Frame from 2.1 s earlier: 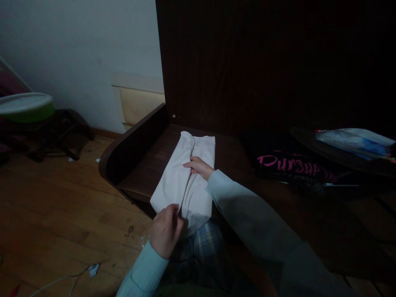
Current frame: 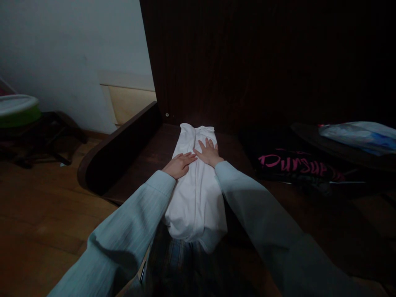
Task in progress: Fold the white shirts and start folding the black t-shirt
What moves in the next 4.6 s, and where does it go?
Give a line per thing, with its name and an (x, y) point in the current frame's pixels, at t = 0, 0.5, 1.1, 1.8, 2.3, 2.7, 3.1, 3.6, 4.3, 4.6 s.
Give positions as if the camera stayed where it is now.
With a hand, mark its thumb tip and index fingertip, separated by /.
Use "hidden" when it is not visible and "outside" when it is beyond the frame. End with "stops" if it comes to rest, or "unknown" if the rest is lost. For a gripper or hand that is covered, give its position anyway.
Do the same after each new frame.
left hand: (186, 166)/(197, 158) (199, 167)/(200, 156) unknown
right hand: (193, 149)/(199, 141) (197, 143)/(201, 135) (198, 161)/(199, 152) (217, 200)/(213, 179) (244, 228)/(234, 225) (230, 229)/(222, 218) (221, 239)/(221, 240) (185, 242)/(184, 238) (204, 249)/(202, 241) (244, 230)/(234, 220)

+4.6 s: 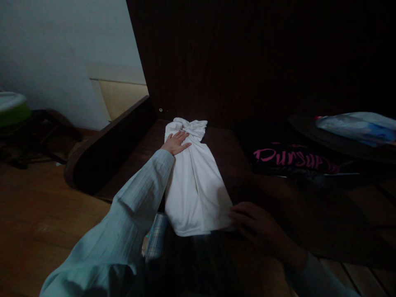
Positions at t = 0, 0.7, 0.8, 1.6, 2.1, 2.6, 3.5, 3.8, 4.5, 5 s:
left hand: (190, 144)/(189, 134) (189, 143)/(188, 136) (189, 143)/(188, 136) (190, 145)/(189, 136) (200, 163)/(203, 152) (199, 156)/(200, 145) (192, 197)/(200, 187) (192, 198)/(200, 188) (193, 199)/(200, 189) (198, 214)/(200, 189)
right hand: (238, 225)/(228, 216) (217, 233)/(213, 223) (213, 228)/(210, 226) (207, 186)/(203, 170) (213, 181)/(210, 169) (200, 147)/(202, 138) (197, 214)/(198, 210) (200, 216)/(201, 217) (200, 239)/(195, 235) (201, 242)/(203, 243)

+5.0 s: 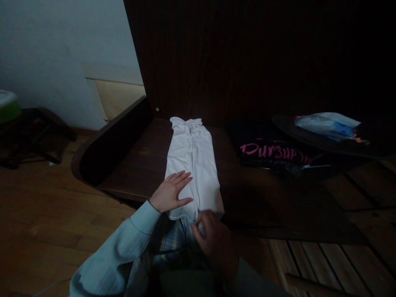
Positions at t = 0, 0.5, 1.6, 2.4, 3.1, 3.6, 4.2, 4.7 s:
white shirt: (193, 168) (192, 170) (191, 172) (191, 172) (192, 182) (192, 193) (188, 162) (188, 162)
left hand: (192, 201)/(194, 180) (191, 202)/(194, 180) (193, 216)/(192, 219) (165, 216)/(164, 220) (170, 223)/(172, 215) (162, 233)/(171, 232) (174, 175)/(176, 166) (171, 155)/(169, 159)
right hand: (194, 224)/(196, 225) (201, 218)/(203, 226) (194, 154)/(196, 154) (215, 184)/(212, 188) (219, 227)/(215, 221) (240, 236)/(231, 232) (209, 163)/(213, 164) (206, 159)/(209, 156)

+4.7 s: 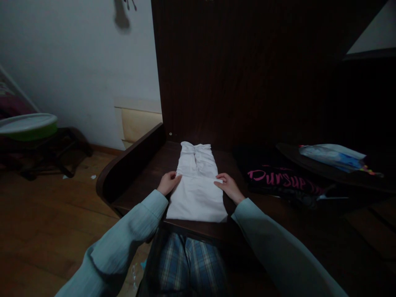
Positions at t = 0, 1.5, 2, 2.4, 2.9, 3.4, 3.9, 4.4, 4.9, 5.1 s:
white shirt: (197, 185) (197, 182) (198, 198) (199, 199) (206, 194) (200, 185) (200, 182) stops
left hand: (182, 177)/(179, 180) (172, 208)/(167, 191) (176, 248)/(179, 227) (173, 242)/(186, 227) (185, 185)/(183, 191) (180, 169)/(178, 161) (182, 170)/(185, 163) (184, 170)/(181, 157) (177, 178)/(172, 168) (178, 183)/(168, 168)
right hand: (215, 183)/(217, 179) (224, 214)/(223, 207) (229, 247)/(224, 231) (234, 246)/(218, 235) (236, 184)/(232, 183) (218, 172)/(220, 170) (215, 170)/(212, 163) (213, 169)/(219, 158) (221, 190)/(225, 192) (221, 189)/(225, 192)

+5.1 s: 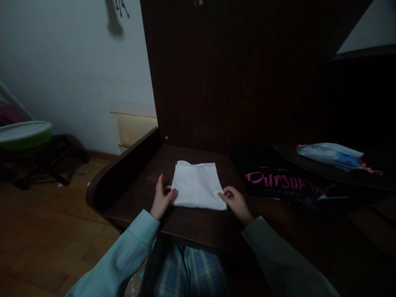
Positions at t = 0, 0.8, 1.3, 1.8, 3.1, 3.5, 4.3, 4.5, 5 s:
white shirt: (198, 186) (198, 187) (199, 187) (199, 188) (199, 202) (199, 201) (200, 198) stops
left hand: (174, 189)/(164, 173) (178, 199)/(174, 177) (177, 198)/(182, 180) (177, 196)/(181, 188) (181, 184)/(178, 180) (182, 183)/(176, 181) (179, 173)/(176, 174) (177, 172)/(176, 173) (180, 176)/(182, 173)
right hand: (218, 193)/(223, 196) (217, 206)/(212, 197) (218, 200)/(213, 196) (219, 201)/(214, 198) (217, 182)/(217, 180) (210, 187)/(211, 182) (212, 178)/(211, 174) (213, 173)/(215, 178) (215, 173)/(217, 174)

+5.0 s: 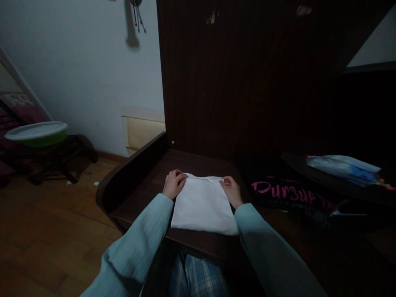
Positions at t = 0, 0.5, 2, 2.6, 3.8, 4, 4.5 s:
white shirt: (204, 205) (203, 204) (203, 201) (203, 201) (204, 198) stops
left hand: (184, 181)/(186, 178) (184, 181)/(189, 179) (183, 172)/(183, 171) (183, 177)/(185, 173) (188, 174)/(192, 174) (199, 187)/(201, 180) (189, 181)/(189, 174)
right hand: (220, 180)/(222, 181) (222, 181)/(223, 182) (222, 175)/(220, 175) (222, 182)/(222, 180) (219, 176)/(220, 171) (202, 190)/(202, 178) (202, 203)/(204, 190)

